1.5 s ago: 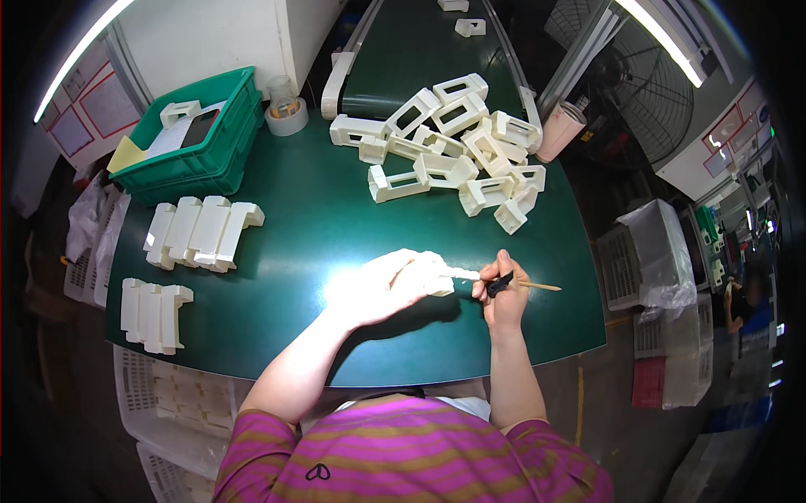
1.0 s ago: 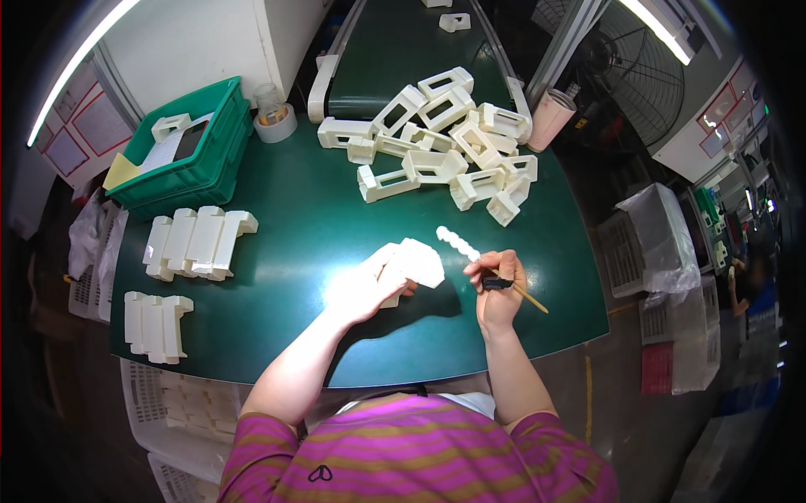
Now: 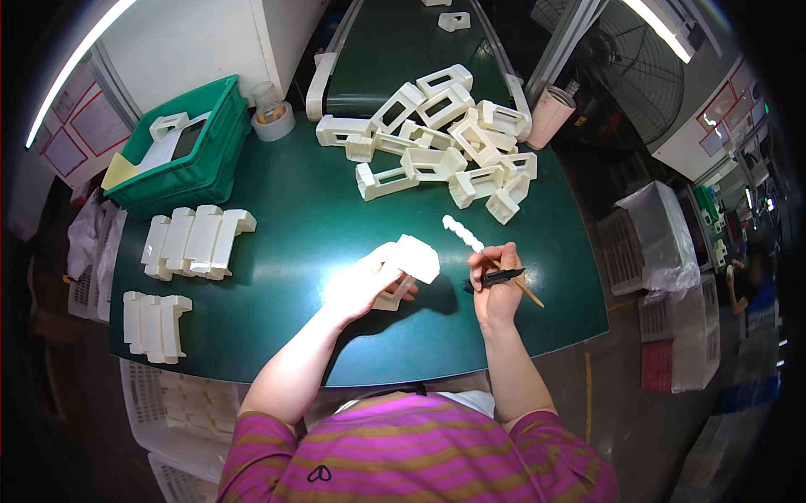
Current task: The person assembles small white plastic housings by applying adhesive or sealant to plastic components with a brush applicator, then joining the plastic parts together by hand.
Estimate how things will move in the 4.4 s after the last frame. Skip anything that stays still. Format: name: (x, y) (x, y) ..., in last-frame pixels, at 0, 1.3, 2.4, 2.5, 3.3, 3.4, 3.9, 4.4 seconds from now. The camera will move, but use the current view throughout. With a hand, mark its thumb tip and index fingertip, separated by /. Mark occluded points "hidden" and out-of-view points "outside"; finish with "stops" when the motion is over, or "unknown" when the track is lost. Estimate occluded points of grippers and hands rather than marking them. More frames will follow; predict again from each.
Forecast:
wooden swab stick with white tip: (491, 260) (475, 269) (477, 257) (478, 255) (480, 252) (479, 254) (479, 254) (496, 232)
black craft knife: (496, 278) (484, 296) (485, 276) (486, 274) (483, 271) (483, 272) (485, 271) (490, 247)
white plastic housing: (407, 267) (382, 242) (381, 244) (381, 242) (284, 266) (246, 290) (216, 336) (180, 337)
left hand: (402, 266)/(410, 257) (383, 253)/(378, 235) (351, 223)/(390, 218) (350, 223)/(390, 216) (298, 280)/(274, 260) (258, 300)/(237, 281) (234, 356)/(229, 335) (227, 352)/(217, 330)
right hand: (515, 246)/(489, 255) (495, 265)/(471, 275) (493, 238)/(480, 251) (493, 237)/(480, 250) (491, 233)/(480, 246) (491, 233)/(479, 247) (489, 234)/(478, 248) (507, 217)/(486, 216)

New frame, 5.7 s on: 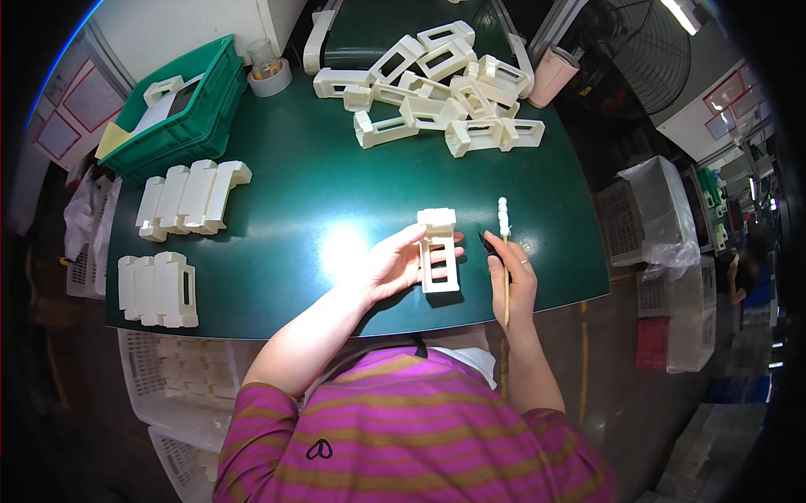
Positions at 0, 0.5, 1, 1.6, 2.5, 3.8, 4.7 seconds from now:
wooden swab stick with white tip: (506, 259) (490, 252) (495, 257) (499, 263) (506, 263) (503, 236) (520, 240)
black craft knife: (492, 250) (474, 242) (480, 245) (501, 285) (512, 282) (514, 250) (529, 264)
white plastic housing: (438, 251) (441, 261) (440, 265) (433, 238) (433, 228) (452, 244) (411, 230)
left hand: (425, 225)/(450, 223) (439, 235)/(453, 228) (442, 247)/(453, 231) (441, 249)/(434, 207) (442, 252)/(426, 198) (453, 272)/(443, 231) (397, 213)/(417, 199)
right hand: (495, 256)/(492, 237) (478, 253)/(475, 232) (484, 255)/(482, 236) (525, 263)/(498, 260) (539, 260)/(508, 268) (531, 215)/(510, 239) (552, 233)/(525, 248)

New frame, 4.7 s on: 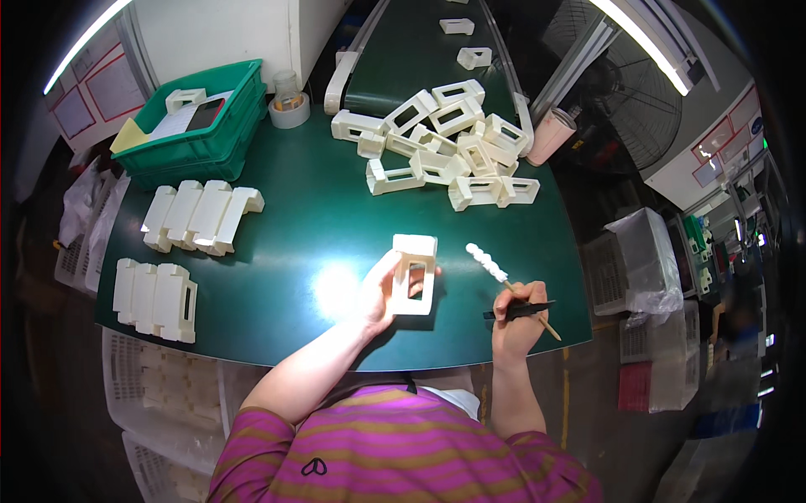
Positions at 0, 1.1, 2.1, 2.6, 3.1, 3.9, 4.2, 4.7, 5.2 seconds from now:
wooden swab stick with white tip: (513, 289) (498, 282) (497, 281) (496, 282) (496, 272) (488, 279) stops
black craft knife: (520, 311) (498, 308) (498, 305) (499, 306) (503, 296) (495, 301) (496, 299) (495, 303) (495, 307)
white plastic housing: (413, 274) (409, 244) (251, 269) (202, 286) (192, 291) (291, 274) (290, 266) (250, 225) (250, 225)
left hand: (403, 257)/(421, 246) (386, 240)/(406, 232) (264, 284)/(237, 249) (232, 308)/(212, 275) (218, 318)/(194, 286) (271, 271)/(280, 246) (269, 254)/(255, 224) (285, 325)/(260, 288) (347, 329)/(334, 297)
right hand: (542, 284)/(517, 297) (514, 274)/(512, 290) (511, 271)/(509, 286) (512, 271)/(508, 286) (514, 262)/(509, 274) (504, 267)/(498, 279) (504, 268)/(499, 280) stops

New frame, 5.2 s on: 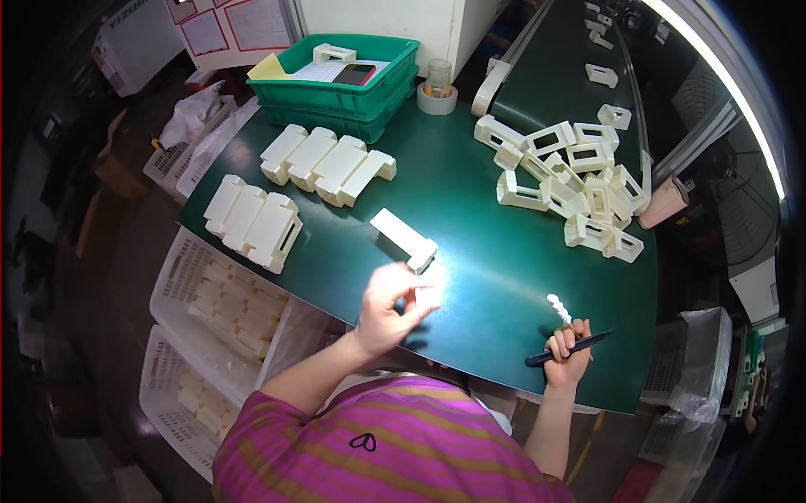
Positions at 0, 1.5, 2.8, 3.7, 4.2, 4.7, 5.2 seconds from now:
wooden swab stick with white tip: (570, 327) (630, 262) (554, 329) (570, 329) (568, 340) (549, 341) (570, 322)
black craft knife: (568, 350) (623, 270) (544, 319) (562, 352) (565, 366) (550, 367) (573, 341)
white plastic housing: (622, 245) (605, 259) (504, 319) (513, 292) (513, 287) (511, 283) (516, 304)
left hand: (438, 317)/(438, 284) (446, 323)/(462, 289) (514, 300)/(519, 290) (512, 307)/(515, 271) (513, 306)/(513, 267) (509, 300)/(510, 265) (508, 309)/(519, 283)
right hand: (589, 320)/(581, 331) (613, 265)/(623, 263) (543, 330)/(548, 312) (576, 338)/(561, 328) (589, 349)/(566, 351) (576, 347)/(552, 351) (602, 322)/(581, 336)

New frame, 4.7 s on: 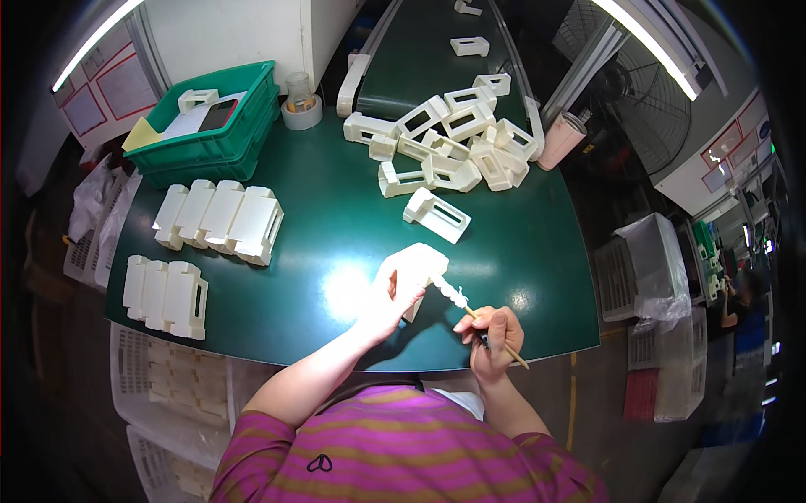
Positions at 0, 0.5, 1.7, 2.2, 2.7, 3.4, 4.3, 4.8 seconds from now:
wooden swab stick with white tip: (476, 317) (493, 290) (508, 307) (511, 308) (495, 298) (486, 320) (463, 314) (446, 329)
black craft knife: (486, 341) (503, 306) (526, 321) (528, 319) (505, 311) (485, 348) (480, 330) (455, 342)
white plastic housing: (419, 273) (431, 292) (427, 293) (436, 297) (445, 305) (420, 278) (366, 275) (368, 278)
left hand: (422, 290)/(413, 256) (423, 301)/(428, 270) (423, 300)/(437, 275) (436, 314)/(441, 280) (443, 328)/(444, 291) (424, 289)/(414, 262) (371, 253)/(398, 249) (372, 256)/(394, 256)
right hand: (505, 313)/(483, 325) (527, 278)/(509, 298) (540, 286)/(522, 314) (541, 286)/(523, 315) (518, 275)/(499, 303) (505, 309)/(486, 324) (492, 297)/(471, 318) (461, 307)/(446, 330)

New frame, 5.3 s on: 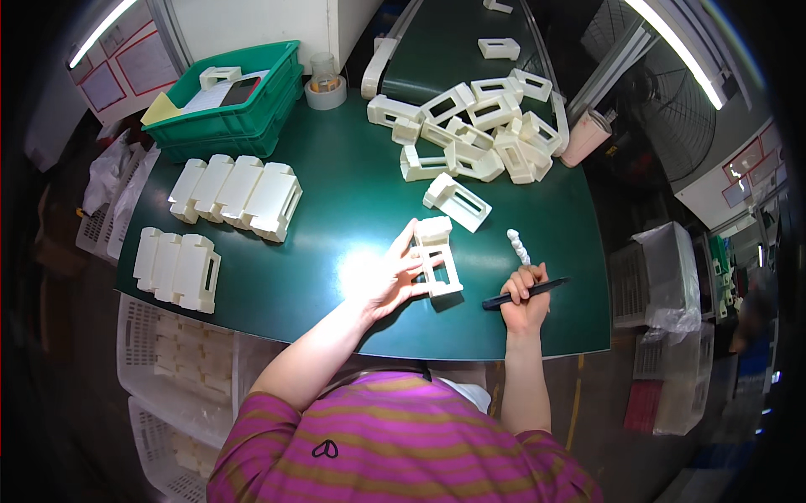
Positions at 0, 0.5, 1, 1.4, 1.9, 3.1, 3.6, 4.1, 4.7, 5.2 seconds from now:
wooden swab stick with white tip: (528, 267) (518, 267) (519, 266) (518, 265) (517, 265) (498, 274) (512, 259) (490, 265) (494, 270) (513, 268)
black craft knife: (525, 294) (519, 292) (520, 292) (518, 292) (520, 290) (496, 273) (503, 253) (477, 261) (483, 261) (509, 278)
white plastic housing: (436, 257) (439, 255) (405, 237) (355, 206) (327, 202) (305, 197) stops
white plastic housing: (457, 202) (457, 202) (457, 202) (457, 202) (457, 202) (453, 251) (435, 247) (442, 270) stops
left hand: (420, 253)/(419, 226) (423, 251)/(419, 220) (390, 235)/(378, 198) (356, 217)/(345, 181) (341, 242)/(336, 201) (446, 258)/(453, 231) (413, 229)/(443, 232) (447, 265)/(447, 246) (448, 279)/(446, 255) (445, 273)/(445, 248)
right hand: (544, 262)/(538, 274) (535, 262)/(530, 274) (535, 262)/(530, 275) (534, 261)/(529, 273) (535, 259)/(530, 271) (475, 268)/(477, 264) (500, 260)/(502, 245) (479, 267)/(479, 251) (483, 268)/(484, 255) (504, 268)/(499, 254)

